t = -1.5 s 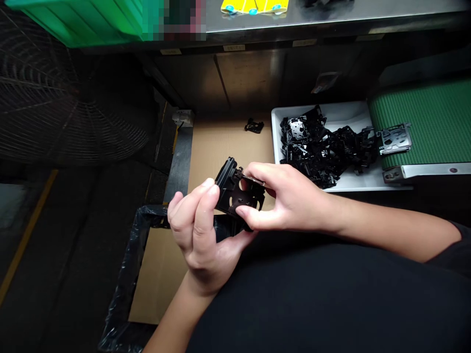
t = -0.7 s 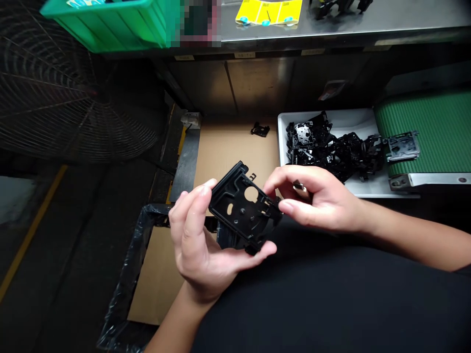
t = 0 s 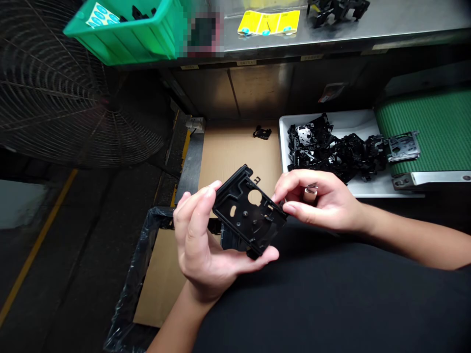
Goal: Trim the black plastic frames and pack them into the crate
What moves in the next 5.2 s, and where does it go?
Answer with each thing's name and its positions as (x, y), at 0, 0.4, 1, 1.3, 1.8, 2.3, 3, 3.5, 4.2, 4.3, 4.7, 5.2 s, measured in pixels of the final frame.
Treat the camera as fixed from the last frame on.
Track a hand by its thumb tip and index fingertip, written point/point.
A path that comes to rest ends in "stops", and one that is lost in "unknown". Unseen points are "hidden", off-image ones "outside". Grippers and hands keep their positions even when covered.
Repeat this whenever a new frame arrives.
black plastic frame: (249, 212) (234, 217) (218, 229) (209, 233) (191, 238) (186, 231) (188, 243) (219, 243) hidden hidden hidden hidden
black plastic frame: (262, 132) (262, 132) (262, 132) (262, 132) (262, 132) (262, 132) (262, 132) (262, 132) (248, 143) (244, 149) (248, 184) (288, 181)
small trimming knife: (311, 193) (315, 194) (303, 205) (289, 210) (257, 213) (213, 214) (202, 233) (256, 176) (266, 182) (267, 183) (275, 188) (329, 171)
left hand: (276, 246)/(212, 190) (266, 257)/(189, 195) (248, 274)/(170, 203) (233, 276)/(155, 209) (220, 276)/(134, 223) (211, 243)/(144, 236) (178, 252)/(177, 238) (220, 246)/(218, 240) unknown
right hand: (282, 212)/(277, 207) (286, 232)/(275, 205) (269, 257)/(255, 223) (255, 263)/(242, 232) (228, 260)/(218, 234) (188, 235)/(209, 224) (182, 247)/(193, 247) (244, 170)/(245, 172) (246, 145)/(250, 143) (241, 153)/(245, 152) (254, 175)/(257, 182) (305, 177)/(301, 182)

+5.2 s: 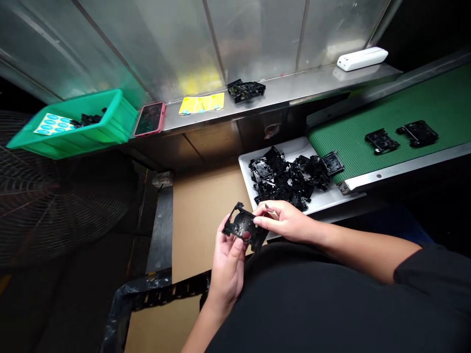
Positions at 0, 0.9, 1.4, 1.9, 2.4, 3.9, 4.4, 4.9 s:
black plastic frame: (245, 227) (230, 234) (213, 252) (204, 261) (203, 261) (213, 269) (207, 264) (214, 236)
small trimming knife: (271, 213) (260, 225) hidden hidden hidden (255, 238) (254, 233) (253, 219)
left hand: (240, 237)/(230, 216) (245, 243)/(199, 224) (226, 265)/(187, 236) (222, 275)/(176, 243) (222, 276)/(173, 244) (230, 301)/(184, 244) (226, 295)/(177, 245) (209, 253)/(203, 224)
right hand: (250, 226)/(254, 227) (247, 231)/(244, 216) (235, 255)/(237, 252) (224, 265)/(235, 262) (222, 267)/(233, 265) (236, 285)/(237, 254) (237, 272)/(220, 240) (228, 243)/(227, 230)

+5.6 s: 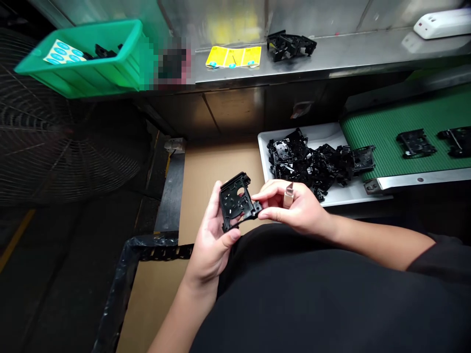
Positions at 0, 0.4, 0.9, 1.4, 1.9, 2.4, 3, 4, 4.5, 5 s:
black plastic frame: (238, 202) (238, 211) (234, 222) (229, 233) (224, 244) (225, 249) (214, 250) (203, 242) (201, 243) (185, 251)
small trimming knife: (288, 196) (292, 205) (298, 210) (299, 220) (295, 226) (295, 225) (290, 231) (271, 236) (270, 238) (255, 241)
left hand: (241, 226)/(219, 185) (246, 245)/(214, 207) (246, 254)/(222, 239) (251, 269)/(197, 247) (250, 283)/(185, 247) (251, 297)/(188, 233) (239, 293)/(173, 243) (178, 249)/(183, 239) (175, 263)/(184, 238) (167, 280)/(171, 249)
right hand: (257, 220)/(253, 205) (266, 230)/(258, 214) (268, 238)/(259, 220) (269, 251)/(258, 234) (266, 259)/(255, 242) (266, 268)/(257, 243) (257, 273)/(251, 249) (236, 273)/(230, 252) (235, 275)/(233, 252) (223, 282)/(221, 257)

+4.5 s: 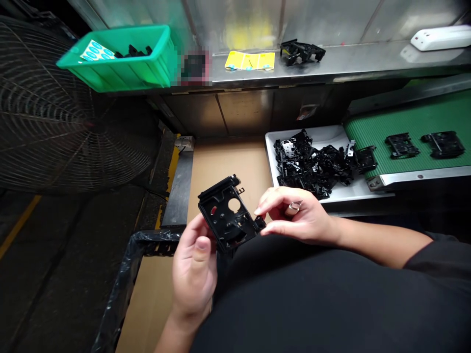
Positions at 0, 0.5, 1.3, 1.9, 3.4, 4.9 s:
black plastic frame: (229, 215) (216, 219) (221, 218) (223, 212) (220, 224) (220, 212)
small trimming knife: (293, 208) (279, 211) (272, 211) (276, 210) (282, 209) (267, 200)
left hand: (205, 231)/(209, 214) (202, 242)/(201, 219) (201, 231)/(211, 213) (203, 226)/(209, 212) (207, 257)/(193, 232) (212, 234)/(206, 223)
right hand: (262, 239)/(259, 220) (251, 245)/(248, 225) (247, 240)/(248, 221) (250, 236)/(250, 216) (256, 238)/(251, 224) (247, 224)/(245, 210)

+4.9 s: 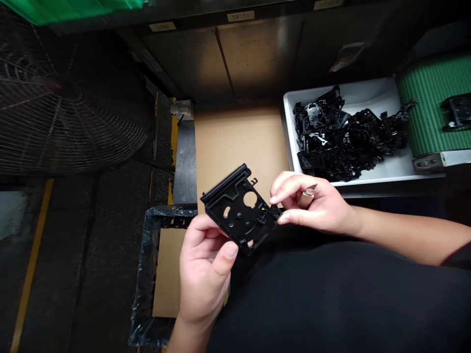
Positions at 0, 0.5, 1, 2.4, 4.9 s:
black plastic frame: (240, 211) (241, 211) (242, 218) (200, 236) (214, 240)
small trimming knife: (307, 195) (317, 196) (330, 201) (265, 223) (268, 190)
left hand: (233, 242)/(222, 225) (235, 243)/(228, 226) (233, 247)/(225, 224) (188, 261)/(185, 240) unknown
right hand: (278, 226)/(274, 208) (285, 231)/(280, 210) (296, 247)/(290, 218) (233, 259)/(233, 240) (252, 183)/(257, 189)

